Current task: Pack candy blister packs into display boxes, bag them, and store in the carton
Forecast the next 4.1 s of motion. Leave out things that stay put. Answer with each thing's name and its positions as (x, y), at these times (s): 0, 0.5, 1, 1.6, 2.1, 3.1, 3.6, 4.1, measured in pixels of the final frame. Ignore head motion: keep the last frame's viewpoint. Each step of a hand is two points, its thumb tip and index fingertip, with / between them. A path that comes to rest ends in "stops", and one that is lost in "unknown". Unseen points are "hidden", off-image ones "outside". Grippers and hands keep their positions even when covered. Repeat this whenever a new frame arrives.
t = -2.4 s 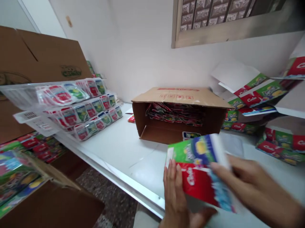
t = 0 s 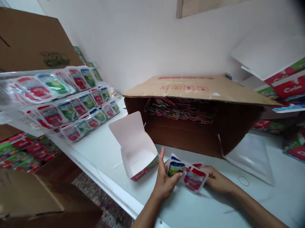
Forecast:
stack of candy blister packs: (187, 175) (185, 178) (186, 178) (187, 179) (187, 173) (190, 182) stops
left hand: (181, 173)/(174, 157) (181, 179)/(183, 174) (183, 179)/(185, 177) (184, 182)/(184, 177) (183, 182)/(179, 175) (184, 185)/(182, 179) (184, 188)/(183, 176) (182, 192)/(184, 179)
right hand: (196, 176)/(193, 182) (192, 110)/(193, 107) (200, 140)/(197, 137) (195, 156)/(191, 146) (195, 169)/(187, 164) (199, 163)/(192, 159) unknown

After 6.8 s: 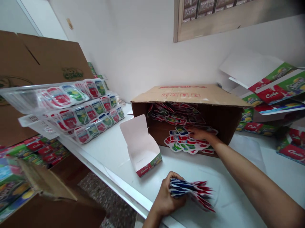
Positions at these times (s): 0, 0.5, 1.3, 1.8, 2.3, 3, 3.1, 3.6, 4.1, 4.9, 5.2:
stack of candy blister packs: (192, 191) (190, 188) (192, 188) (195, 190) (193, 185) (193, 190) (194, 190) (194, 189) (195, 191) stops
left hand: (185, 201)/(181, 184) (183, 195)/(177, 173) (185, 199)/(182, 182) (188, 204)/(185, 178) (187, 195)/(171, 161) (186, 202)/(185, 181) (185, 200)/(183, 180) (188, 201)/(177, 165) (187, 201)/(186, 180) (190, 204)/(183, 170) (190, 205)/(186, 178)
right hand: (188, 134)/(184, 132) (188, 176)/(196, 185) (199, 176)/(190, 178) (174, 142)/(171, 136) (203, 172)/(195, 176) (201, 146)/(195, 145) (203, 158)/(195, 156) (199, 139)/(198, 131) (208, 151)/(204, 150) (195, 141)/(194, 137) (204, 144)/(200, 141)

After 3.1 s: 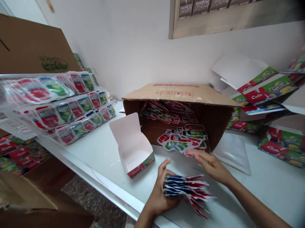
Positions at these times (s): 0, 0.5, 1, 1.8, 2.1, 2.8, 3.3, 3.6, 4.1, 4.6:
left hand: (178, 200)/(177, 179) (181, 201)/(170, 165) (180, 201)/(179, 179) (183, 204)/(177, 170) (183, 204)/(179, 178) (182, 206)/(181, 182) (182, 204)/(179, 179) (183, 207)/(181, 183) (184, 208)/(182, 182) (185, 200)/(179, 175)
right hand: (196, 157)/(188, 155) (192, 138)/(191, 130) (201, 150)/(196, 149) (188, 140)/(187, 135) (197, 143)/(193, 140) (192, 145)/(190, 142) (198, 164)/(192, 168) (192, 149)/(187, 149) (193, 149)/(191, 152) (214, 160)/(191, 159)

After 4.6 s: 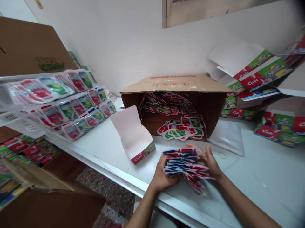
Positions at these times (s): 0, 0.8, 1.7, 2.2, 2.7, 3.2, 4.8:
stack of candy blister packs: (187, 166) (187, 163) (185, 159) (176, 153) (134, 134) (133, 139) hidden
left hand: (181, 178)/(176, 159) (183, 180)/(175, 152) (182, 176)/(172, 149) (174, 164)/(167, 146) (130, 131)/(129, 133) unknown
right hand: (207, 144)/(187, 145) (193, 181)/(190, 151) (190, 178)/(186, 150) (179, 161)/(176, 149) (135, 131)/(139, 131) (135, 140)/(142, 132) unknown

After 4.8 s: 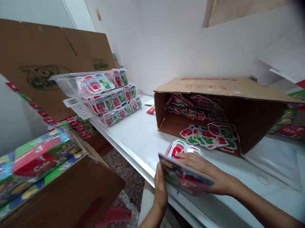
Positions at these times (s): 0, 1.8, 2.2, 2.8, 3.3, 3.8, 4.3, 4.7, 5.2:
red and green Cola/Sprite display box: hidden (188, 177) (189, 180) (197, 180) (196, 179) (193, 180) (192, 179) (192, 178) (197, 177)
stack of candy blister packs: hidden (189, 174) (189, 177) (196, 176) (194, 175) (191, 175) (191, 175) (190, 175) (189, 158)

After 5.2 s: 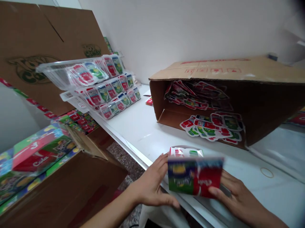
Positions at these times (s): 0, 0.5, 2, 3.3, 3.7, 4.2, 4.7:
red and green Cola/Sprite display box: (193, 175) (189, 170) (188, 171) (193, 174) (200, 168) (204, 169) (227, 181)
left hand: (175, 196)/(179, 165) (176, 161)/(172, 145) (178, 157)/(176, 147) (178, 148)/(179, 148) (180, 149)/(181, 141) (202, 152)/(205, 152) (233, 164)/(227, 172)
right hand: (210, 190)/(200, 173) (205, 175)/(198, 157) (183, 154)/(180, 151) (206, 150)/(200, 149) (219, 193)/(224, 172) (229, 178)/(229, 158) (280, 156)/(272, 149)

